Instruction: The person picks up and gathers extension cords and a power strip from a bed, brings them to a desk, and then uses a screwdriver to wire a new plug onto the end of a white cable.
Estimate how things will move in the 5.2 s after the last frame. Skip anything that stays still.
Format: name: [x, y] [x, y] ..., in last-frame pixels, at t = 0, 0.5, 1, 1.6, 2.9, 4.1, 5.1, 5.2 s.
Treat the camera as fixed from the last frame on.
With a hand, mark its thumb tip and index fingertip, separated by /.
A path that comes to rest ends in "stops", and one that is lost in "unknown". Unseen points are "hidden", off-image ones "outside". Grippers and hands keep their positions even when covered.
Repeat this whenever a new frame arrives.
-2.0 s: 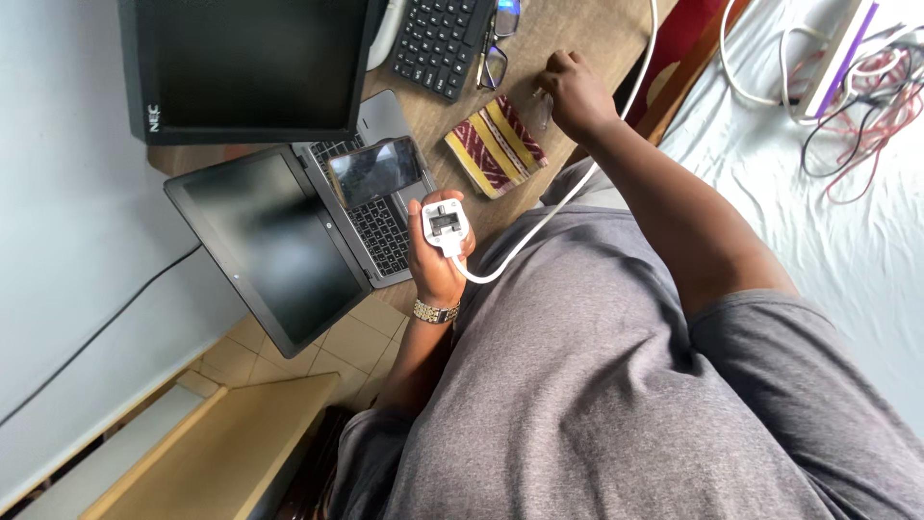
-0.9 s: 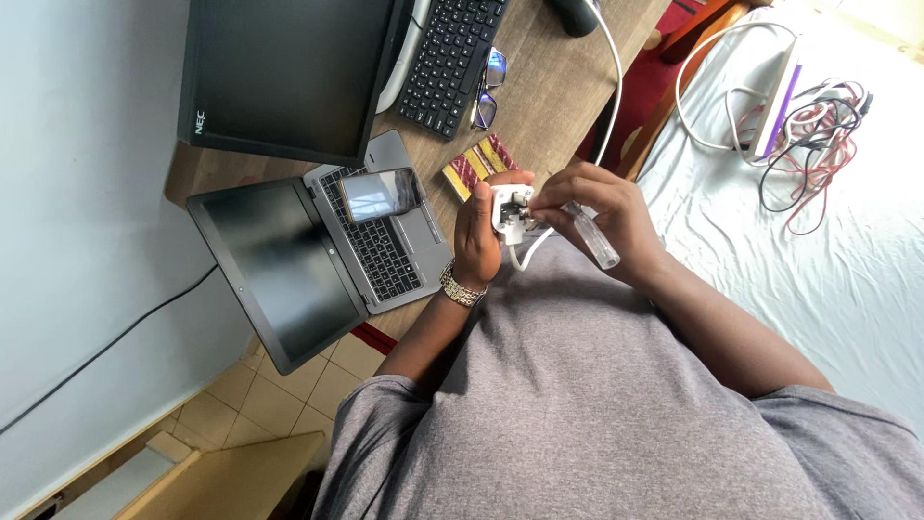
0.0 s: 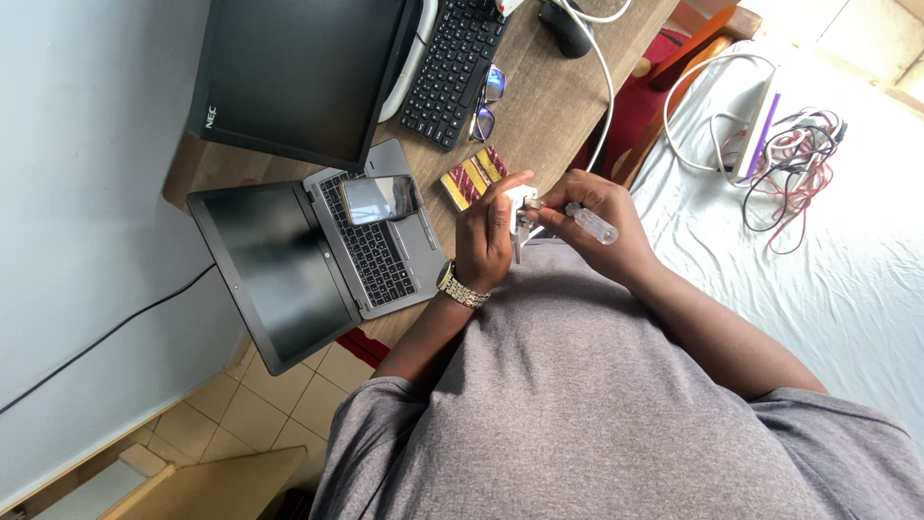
white three-pin plug with cable: [520, 207] [518, 205] [489, 210] [509, 232] [505, 221] [512, 226] stops
clear-handled screwdriver: [589, 222] [593, 208] [607, 197] [620, 196] [626, 194] [629, 219] [636, 234] [636, 235]
small cartridge fuse: [531, 205] [532, 202] [545, 214] [551, 222] [546, 216] [550, 216] [552, 224] [554, 224]
left hand: [499, 196]/[523, 176] [498, 195]/[521, 176] [454, 189]/[499, 185] [530, 232]/[531, 202] [532, 220]/[533, 209] [536, 226]/[539, 204] [540, 236]/[544, 207] [540, 238]/[543, 205]
right hand: [533, 220]/[541, 216] [532, 214]/[542, 215] [558, 210]/[550, 217] [571, 211]/[562, 223] [575, 201]/[553, 216] [563, 225]/[566, 222] [562, 237]/[571, 221] [564, 235]/[575, 218]

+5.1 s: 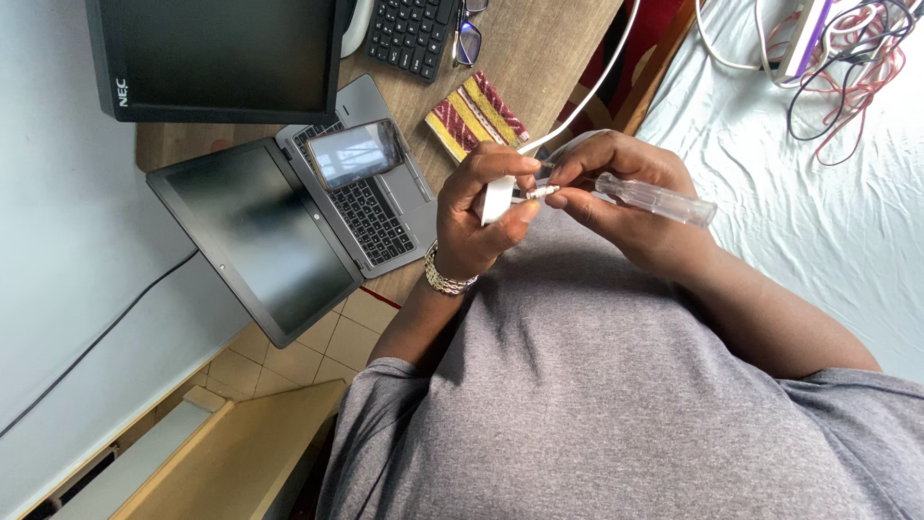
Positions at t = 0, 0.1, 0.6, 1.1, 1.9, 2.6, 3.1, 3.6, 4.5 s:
white three-pin plug with cable: [498, 199] [498, 199] [472, 188] [506, 185] [526, 188] [523, 184] [520, 179] stops
clear-handled screwdriver: [645, 198] [646, 200] [644, 204] [606, 190] [614, 185] [598, 174] [598, 178] [593, 188] [572, 175]
small cartridge fuse: [541, 191] [544, 191] [542, 189] [517, 189] [536, 193] [535, 188] [532, 184] [534, 185] hidden
left hand: [529, 204]/[530, 171] [529, 207]/[530, 168] [475, 190]/[487, 146] [460, 148]/[516, 152] [497, 158]/[517, 161] [499, 182]/[511, 198] [518, 203]/[521, 187] [523, 198]/[524, 186] [521, 187]/[514, 163]
right hand: [554, 207]/[565, 184] [557, 204]/[569, 182] [552, 200]/[565, 179] [533, 197]/[533, 180] [551, 202]/[561, 194] [548, 195]/[556, 188] [549, 190]/[554, 177] [550, 194]/[555, 182] [533, 190]/[540, 161]

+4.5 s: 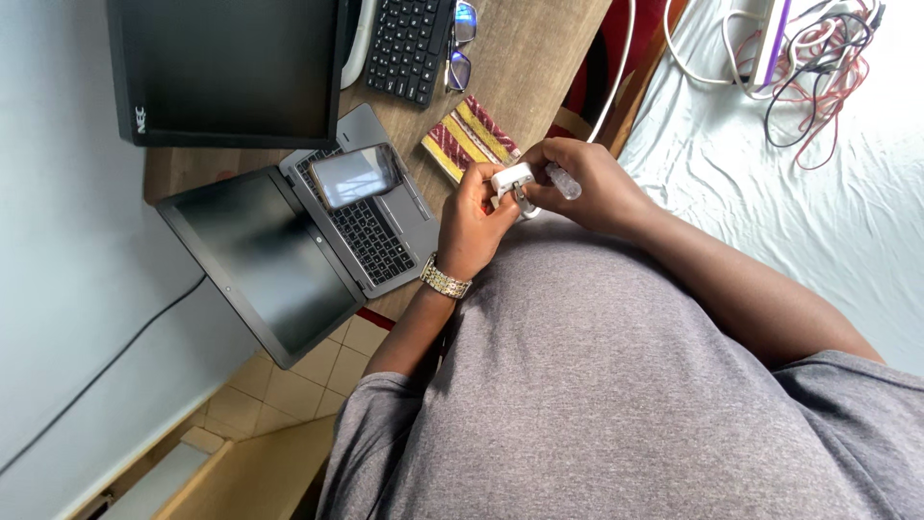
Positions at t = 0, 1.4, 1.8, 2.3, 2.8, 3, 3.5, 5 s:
white three-pin plug with cable: [513, 181] [527, 163] [479, 118] [498, 114] [510, 122] [518, 126] [521, 132] [241, 159]
clear-handled screwdriver: [562, 179] [564, 153] [591, 143] [591, 140] [590, 136] [590, 135] [580, 139] [567, 139]
red fuse cover: [494, 202] hidden [478, 171] [498, 169] [530, 142] [525, 144] [531, 143] [248, 157]
left hand: [515, 194]/[506, 172] [516, 180]/[521, 148] [456, 130]/[481, 117] [470, 127]/[492, 111] [485, 128]/[506, 114] [499, 133]/[516, 115] [529, 151]/[523, 121] [232, 166]/[232, 142]
right hand: [526, 195]/[530, 168] [530, 167]/[528, 152] [546, 132]/[542, 123] [514, 180]/[507, 165] [543, 141]/[540, 132] [543, 140]/[543, 134] [540, 140]/[557, 119] [545, 149]/[535, 136]

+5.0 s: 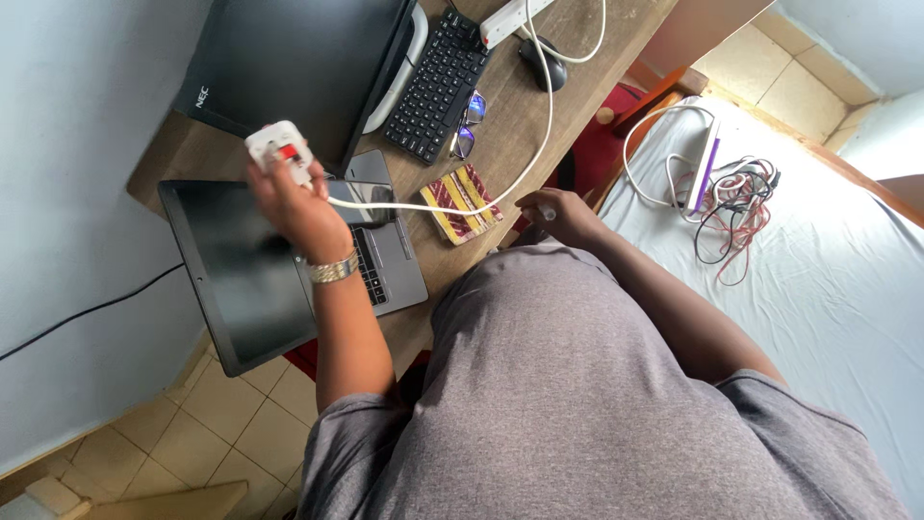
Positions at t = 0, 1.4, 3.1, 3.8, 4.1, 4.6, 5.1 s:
white three-pin plug with cable: [280, 152] [417, 81] stops
clear-handled screwdriver: [546, 211] [606, 72] [602, 45] [581, 37] [584, 85] hidden hidden
red fuse cover: [287, 152] [417, 81] stops
white power strip with red switch: [513, 16] [513, 16] [513, 16] [513, 16] [513, 16] [528, 9] [487, 18]
left hand: [273, 153]/[278, 137] [468, 145]/[460, 140] outside [469, 197]/[459, 178] [480, 174]/[469, 161] [485, 159]/[481, 148] [460, 141]/[448, 121]
right hand: [527, 215]/[520, 204] [583, 80]/[580, 93] [582, 51]/[576, 62] [554, 52]/[549, 60] [557, 95]/[555, 103] [552, 5]/outside [523, 6]/outside

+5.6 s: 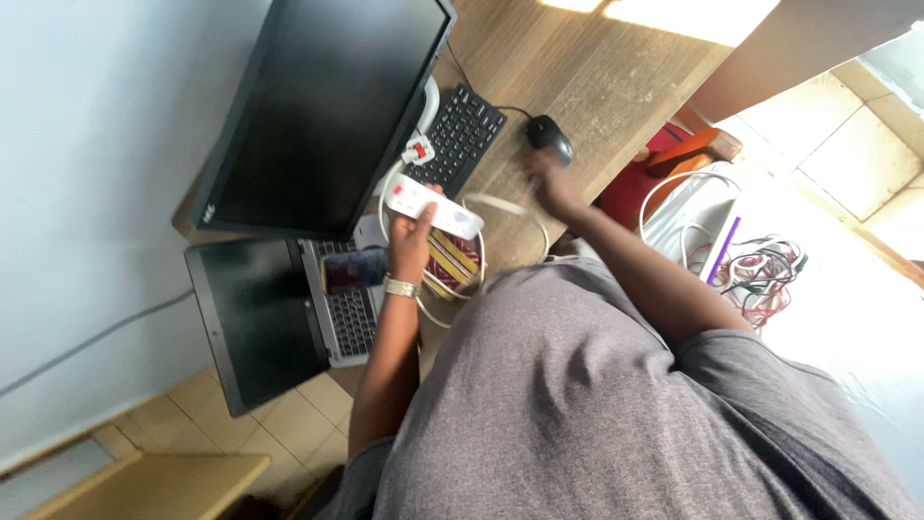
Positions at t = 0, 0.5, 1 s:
clear-handled screwdriver: hidden [605, 86] [540, 130]
white power strip with red switch: [435, 208] [390, 183] [393, 188]
black computer mouse: [549, 140] [576, 75] [597, 22]
left hand: [436, 205]/[437, 188] [378, 179]/[368, 161] [390, 169]/[384, 153]
right hand: [531, 163]/[529, 145] [582, 95]/[598, 74] [522, 105]/[498, 125]

